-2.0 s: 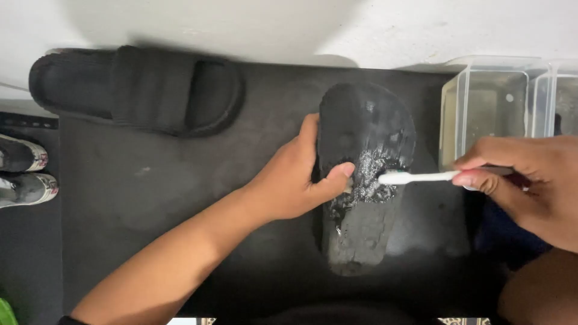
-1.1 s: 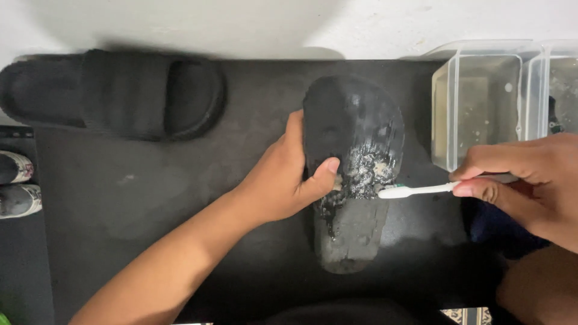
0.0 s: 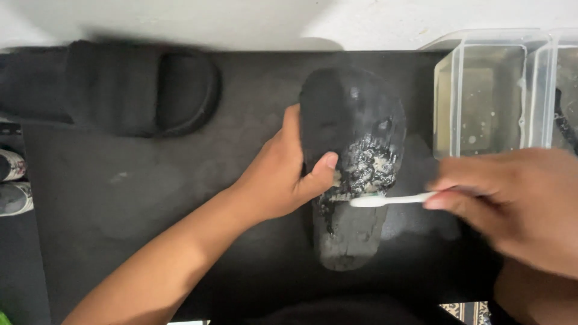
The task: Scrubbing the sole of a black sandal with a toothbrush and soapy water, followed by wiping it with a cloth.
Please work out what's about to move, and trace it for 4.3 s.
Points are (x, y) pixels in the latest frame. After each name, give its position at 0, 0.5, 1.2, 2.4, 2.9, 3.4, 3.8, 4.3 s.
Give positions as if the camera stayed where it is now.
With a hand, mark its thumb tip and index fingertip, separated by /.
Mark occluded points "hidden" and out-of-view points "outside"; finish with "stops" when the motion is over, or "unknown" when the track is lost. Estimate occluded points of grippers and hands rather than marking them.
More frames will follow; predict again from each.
white and green toothbrush: (421, 197) (446, 189) (453, 152) (393, 166) (380, 167) (371, 178) (416, 203) (401, 166)
left hand: (332, 158)/(316, 111) (334, 157)/(319, 114) (334, 157)/(322, 117) (347, 220)/(318, 99) (348, 230)/(319, 103) (339, 247)/(319, 104) (346, 232)/(318, 103) (345, 232)/(319, 106)
right hand: (430, 199)/(440, 202) (457, 191)/(463, 192) (471, 157)/(462, 159) (406, 173)/(417, 180) (389, 178)/(402, 179) (385, 185)/(388, 181) (424, 208)/(443, 209) (409, 179)/(418, 176)

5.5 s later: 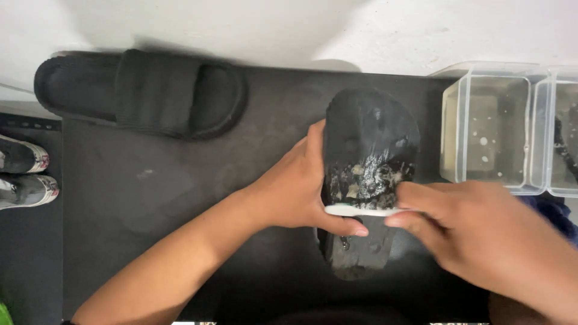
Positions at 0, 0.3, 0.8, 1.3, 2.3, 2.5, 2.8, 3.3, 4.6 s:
white and green toothbrush: (390, 213) (430, 210) (443, 207) (392, 184) (465, 176) (459, 211) (464, 200) (463, 198) (397, 196)
right hand: (395, 225)/(408, 227) (438, 215)/(451, 215) (449, 211)/(466, 217) (403, 199)/(401, 194) (464, 181)/(475, 188) (466, 223)/(469, 228) (471, 211)/(470, 214) (470, 209)/(468, 211) (412, 207)/(406, 204)

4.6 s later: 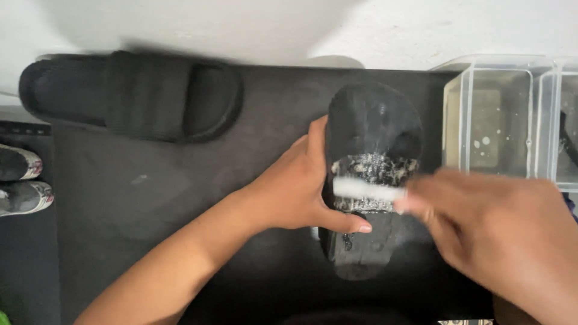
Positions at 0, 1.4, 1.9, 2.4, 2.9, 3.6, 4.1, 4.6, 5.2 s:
white and green toothbrush: (399, 194) (419, 198) (430, 176) (415, 192) (414, 214) (444, 186) (453, 181) (469, 180) (458, 188)
right hand: (415, 206)/(409, 202) (419, 210)/(421, 216) (431, 183)/(440, 191) (411, 202)/(423, 210) (412, 224)/(423, 232) (443, 185)/(463, 211) (453, 192)/(454, 202) (465, 189)/(464, 197) (460, 196)/(461, 206)

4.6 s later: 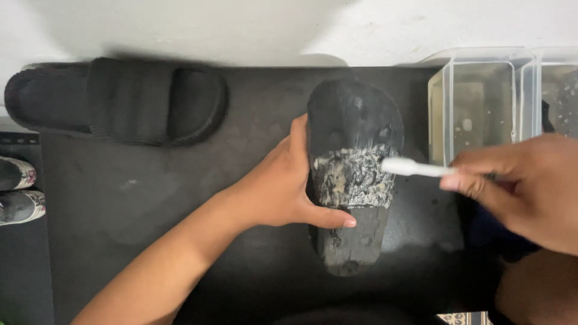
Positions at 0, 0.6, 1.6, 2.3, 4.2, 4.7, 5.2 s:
black slide sandal with soapy sole: (354, 176) (354, 175) (343, 179) (341, 178) (353, 179) (352, 179) (348, 177)
white and green toothbrush: (447, 172) (439, 181) outside (542, 145) stops
black round-headed scrub brush: (548, 125) (548, 125) (548, 125) (553, 106) hidden outside (503, 145)
left hand: (351, 226)/(323, 113) (349, 228)/(321, 113) (346, 229)/(295, 112) (345, 227)/(302, 110) (350, 227)/(319, 102) (354, 220)/(325, 101) (353, 232)/(321, 97)
right hand: (449, 183)/(449, 191) (444, 190)/(446, 199) outside (543, 116)/(549, 110) unknown

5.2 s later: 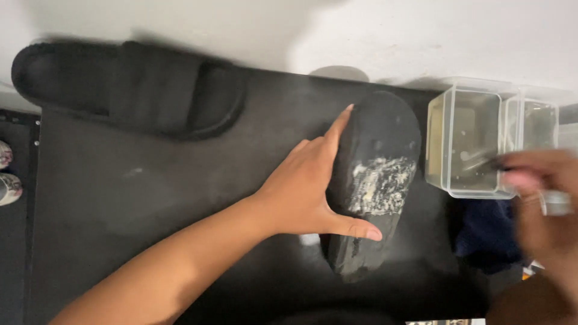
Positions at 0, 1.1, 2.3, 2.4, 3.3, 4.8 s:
black round-headed scrub brush: (515, 167) (427, 194) (432, 203) (424, 202) (433, 215) (432, 209)
left hand: (376, 238)/(349, 106) (370, 229)/(347, 113) (370, 223)/(350, 134) (368, 221)/(347, 133) (374, 216)/(350, 139) (370, 219)/(351, 135)
right hand: (512, 173)/(505, 162) (430, 189)/(387, 179) (433, 201)/(397, 185) (417, 205)/(390, 180) (432, 227)/(398, 196) (444, 209)/(396, 190)

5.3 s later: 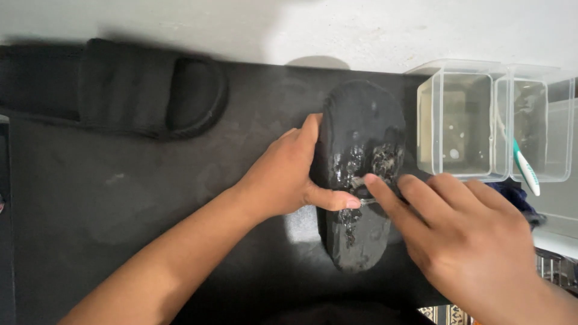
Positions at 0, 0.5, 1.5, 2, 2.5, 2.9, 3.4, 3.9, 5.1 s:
black slide sandal with soapy sole: (361, 175) (362, 174) (362, 175) (361, 175) (361, 173) (361, 173) (362, 172) (374, 176) (374, 176)
black round-headed scrub brush: (414, 199) (423, 194) (410, 196) (415, 192) (421, 185) (410, 196) (438, 175) (441, 185) (440, 178)
left hand: (359, 208)/(336, 129) (359, 207)/(335, 129) (358, 210)/(335, 130) (360, 207)/(333, 130) (358, 207)/(334, 133) (358, 209)/(332, 132) (363, 202)/(333, 96) (386, 181)/(367, 209) (300, 107)/(287, 122)
right hand: (415, 202)/(373, 183) (441, 202)/(389, 181) (415, 199)/(372, 184) (415, 197)/(378, 175) (407, 178)/(382, 169) (413, 198)/(374, 183) (420, 166)/(399, 152) (421, 178)/(408, 160) (416, 172)/(408, 153)

